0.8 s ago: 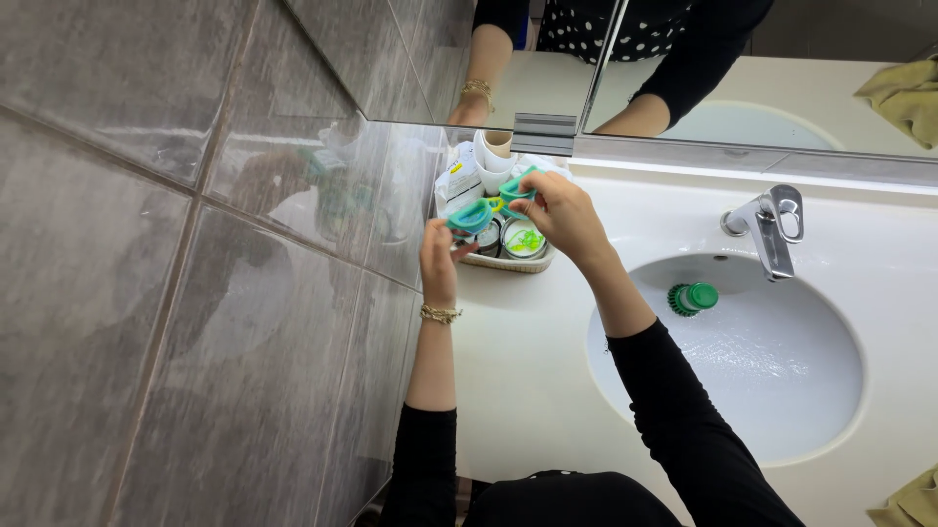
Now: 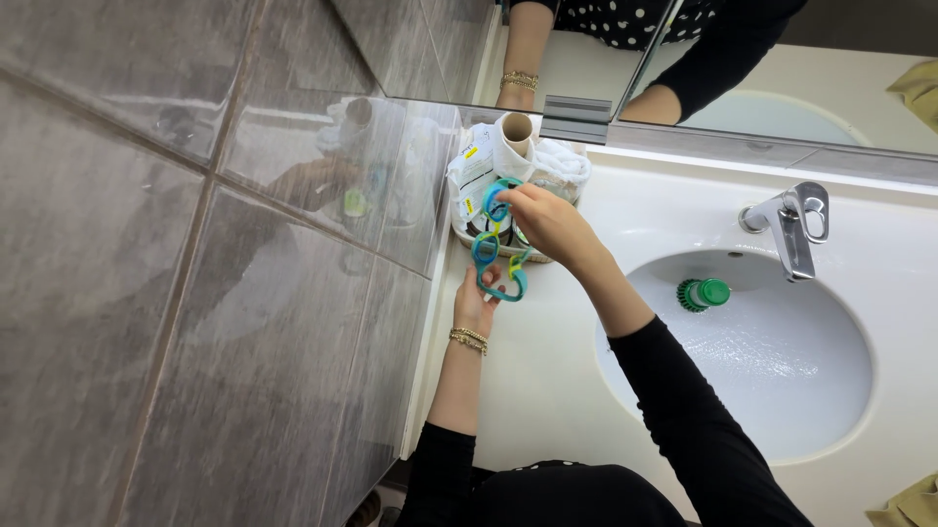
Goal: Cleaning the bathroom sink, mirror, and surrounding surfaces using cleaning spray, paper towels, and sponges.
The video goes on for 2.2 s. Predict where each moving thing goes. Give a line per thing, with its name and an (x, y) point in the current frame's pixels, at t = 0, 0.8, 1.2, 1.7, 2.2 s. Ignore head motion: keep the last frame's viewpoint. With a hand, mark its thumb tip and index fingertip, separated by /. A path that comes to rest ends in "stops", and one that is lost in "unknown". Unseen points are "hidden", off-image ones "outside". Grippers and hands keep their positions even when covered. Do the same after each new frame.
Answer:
left hand: (470, 265)/(485, 275) (488, 279)/(471, 263) (537, 359)/(525, 329) (502, 431)/(495, 408) outside
right hand: (511, 217)/(496, 201) (582, 262)/(579, 247) (577, 367)/(571, 350) (548, 420)/(540, 404) outside

